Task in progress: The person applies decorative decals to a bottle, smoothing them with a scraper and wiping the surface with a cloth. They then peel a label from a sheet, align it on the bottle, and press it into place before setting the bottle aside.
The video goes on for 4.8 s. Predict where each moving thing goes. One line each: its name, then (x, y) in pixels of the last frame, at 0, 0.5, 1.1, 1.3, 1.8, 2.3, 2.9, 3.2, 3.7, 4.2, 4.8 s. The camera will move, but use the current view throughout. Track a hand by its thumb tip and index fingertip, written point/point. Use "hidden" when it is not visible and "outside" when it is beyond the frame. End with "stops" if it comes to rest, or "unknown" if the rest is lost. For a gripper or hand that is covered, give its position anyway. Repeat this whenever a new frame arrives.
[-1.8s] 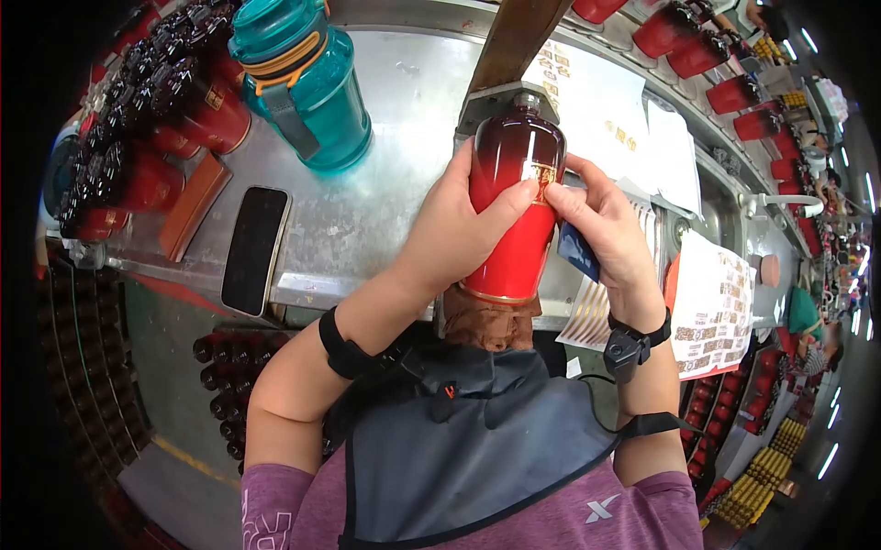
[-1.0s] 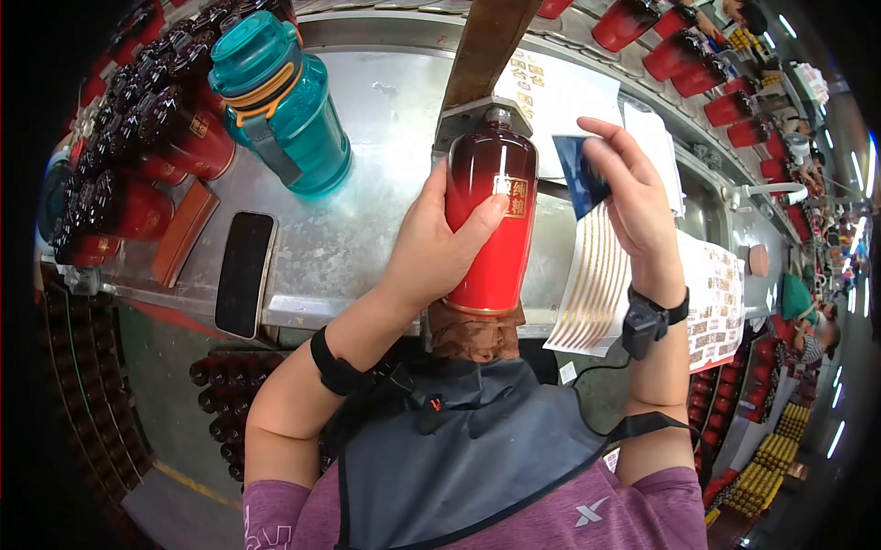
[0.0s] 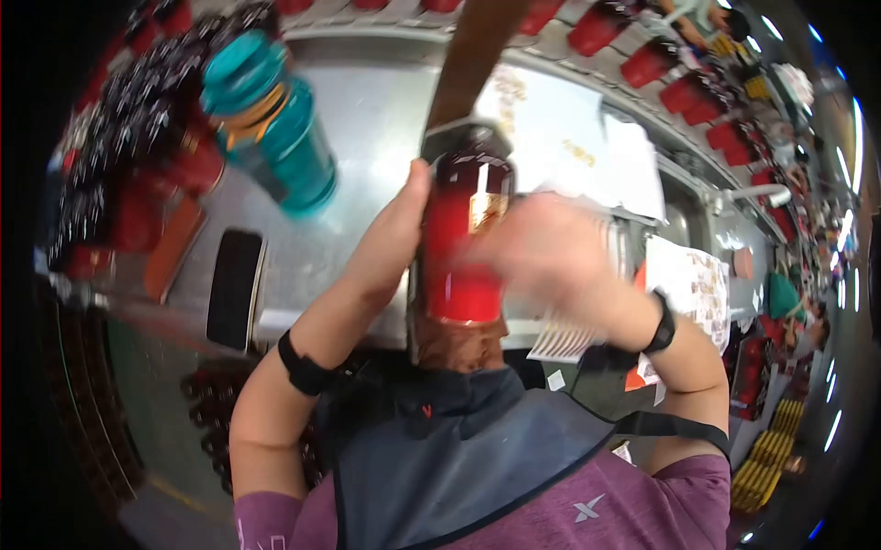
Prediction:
red and black bottle: (467, 234) (453, 243) (441, 354) (313, 403) (255, 502) (314, 459) (324, 443) (319, 440) (319, 438) hidden hidden
blue plastic scraper: hidden hidden (470, 353) (649, 200) (661, 164) (583, 194) (540, 239) (526, 270) (567, 260) (658, 48) outside
left hand: (413, 163)/(462, 173) (452, 131)/(475, 147) (440, 190)/(468, 195) (200, 299)/(246, 279) (233, 506)/(223, 499) (318, 462)/(306, 459) (331, 445)/(322, 447) (324, 442)/(315, 445) (326, 440)/(312, 444) (232, 475)/(225, 473) (228, 349)/(200, 322)
right hand: (513, 241)/(501, 223) (432, 281)/(441, 272) (516, 298)/(512, 269) (655, 213)/(656, 174) (700, 194)/(694, 150) (616, 213)/(615, 148) (556, 251)/(551, 191) (540, 287)/(537, 228) (581, 261)/(574, 200) (643, 19)/(634, 28) outside

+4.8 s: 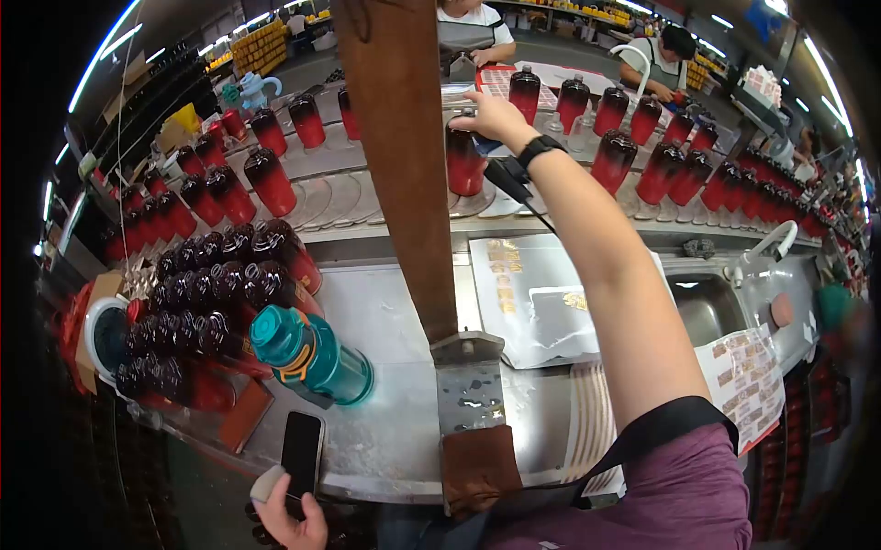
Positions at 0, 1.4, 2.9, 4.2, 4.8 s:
red and black bottle: (465, 159) (475, 425) (471, 435) (455, 418) (453, 416)
blue plastic scraper: (485, 142) (602, 310) (630, 451) (498, 433) (492, 425)
gold Chinese character decal: (577, 300) (577, 296) (593, 414) (470, 400) (468, 392)
left hand: (304, 493)/(284, 476) (483, 403)/(458, 370) (491, 414)/(447, 365) (457, 422)/(427, 371) (460, 421)/(423, 368)
right hand: (454, 125)/(470, 101) (577, 294)/(579, 285) (606, 415)/(613, 410) (463, 389)/(466, 380) (459, 380)/(462, 372)

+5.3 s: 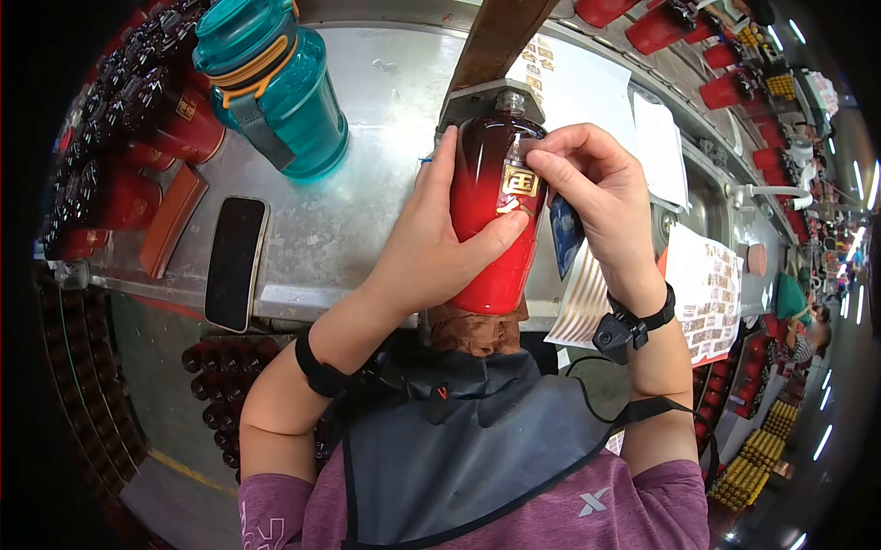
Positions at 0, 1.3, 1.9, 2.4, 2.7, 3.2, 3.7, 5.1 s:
blue plastic scraper: hidden (555, 228) (546, 237) (574, 224) (563, 227) (560, 223) (559, 221) (580, 153)
left hand: (518, 221)/(454, 139) (498, 208)/(446, 137) (491, 211)/(449, 129) (481, 155)/(459, 98) (498, 144)/(484, 101) (498, 142)/(490, 112) (500, 139)/(494, 112) (461, 160)/(453, 115)

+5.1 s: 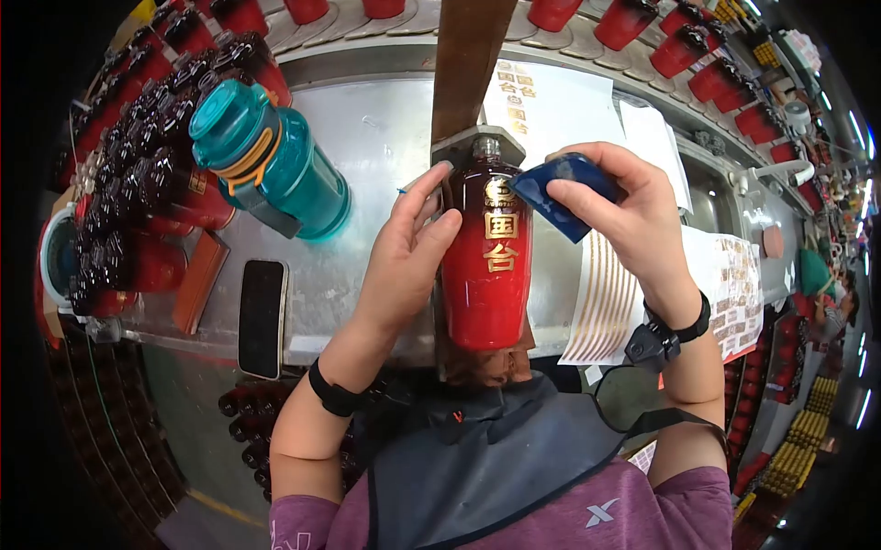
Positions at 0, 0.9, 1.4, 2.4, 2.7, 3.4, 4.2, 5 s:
blue plastic scraper: (564, 192) (484, 352) (606, 241) (520, 260) (535, 159) (503, 253) (536, 193) (515, 230)
left hand: (454, 216)/(444, 171) (487, 351)/(425, 222) (500, 255)/(447, 192) (501, 358)/(434, 224) (493, 338)/(438, 229) (486, 340)/(444, 234) (489, 338)/(444, 232) (493, 336)/(434, 229)
right hand: (553, 191)/(551, 170) (509, 353)/(487, 326) (610, 233)/(609, 217) (545, 267)/(528, 247) (533, 183)/(539, 151) (517, 285)/(492, 253) (549, 218)/(533, 184) (553, 252)/(521, 215)

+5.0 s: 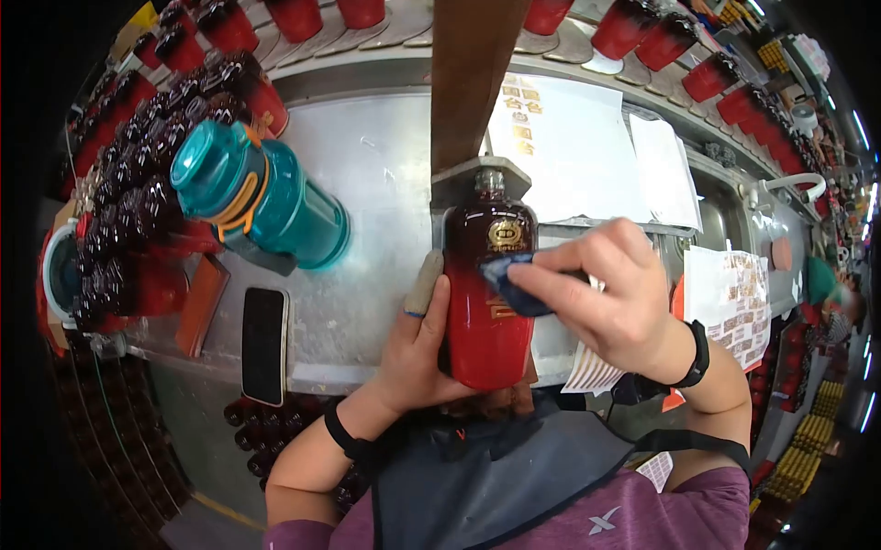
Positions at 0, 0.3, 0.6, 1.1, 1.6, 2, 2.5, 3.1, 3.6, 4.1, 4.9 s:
red and black bottle: (490, 291) (488, 292) (491, 294) (503, 311) (516, 310) (503, 305) (489, 290) stops
blue plastic scraper: (520, 282) (518, 310) (535, 342) (726, 281) (730, 302) (701, 262) (729, 297) (733, 367) (713, 364) (715, 304) hidden
gold Chinese character decal: (505, 261) (502, 273) (506, 275) (517, 278) (539, 300) (525, 290) (506, 273) stops
gold strip label with round green emblem: hidden hidden hidden hidden (706, 360) (707, 361) (709, 361) (711, 361) (707, 347) (708, 295) (668, 384)
left hand: (497, 374)/(436, 273) (494, 369)/(444, 271) (495, 371)/(444, 277) (522, 383)/(524, 304) (534, 389)/(508, 300) (499, 388)/(495, 347) (458, 386)/(449, 347) (443, 375)/(438, 344) (441, 371)/(441, 345) (440, 370)/(439, 346) (440, 403)/(424, 352)
right hand: (560, 303)/(527, 270) (559, 320)/(532, 288) (531, 360)/(527, 329) (750, 268)/(737, 246) (736, 257)/(721, 271) (694, 225)/(694, 218) (722, 259)/(717, 263) (716, 348)/(717, 338) (694, 343)/(704, 329) (698, 284)/(707, 252) (722, 295)/(725, 287)

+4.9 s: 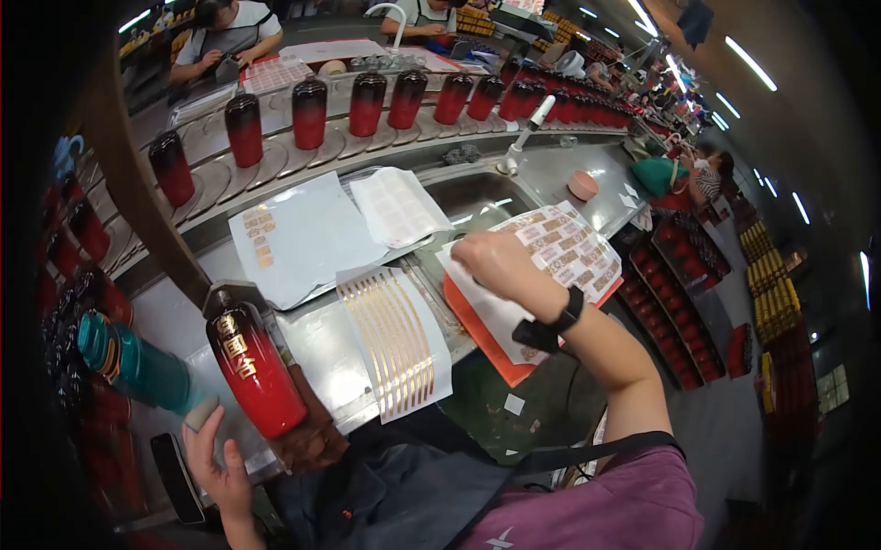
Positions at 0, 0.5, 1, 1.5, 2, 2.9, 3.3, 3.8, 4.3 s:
blue plastic scraper: hidden hidden (348, 409) (342, 391) (350, 394) (347, 394) stops
gold strip label with round green emblem: (405, 358) (309, 474) (242, 408) (251, 386) (249, 389) (256, 387) (254, 387) (258, 387) (263, 385)
left hand: (230, 437)/(216, 411) (324, 480)/(312, 446) (226, 420)/(232, 423) (229, 395)/(232, 397) (228, 400)/(232, 403) unknown
right hand: (465, 261)/(464, 254) (344, 476)/(330, 471) (309, 370)/(314, 367) (306, 355)/(311, 355) (312, 357)/(317, 355) (311, 357)/(314, 358) (310, 357)/(314, 357) (306, 359)/(308, 357) (303, 362)/(302, 353)

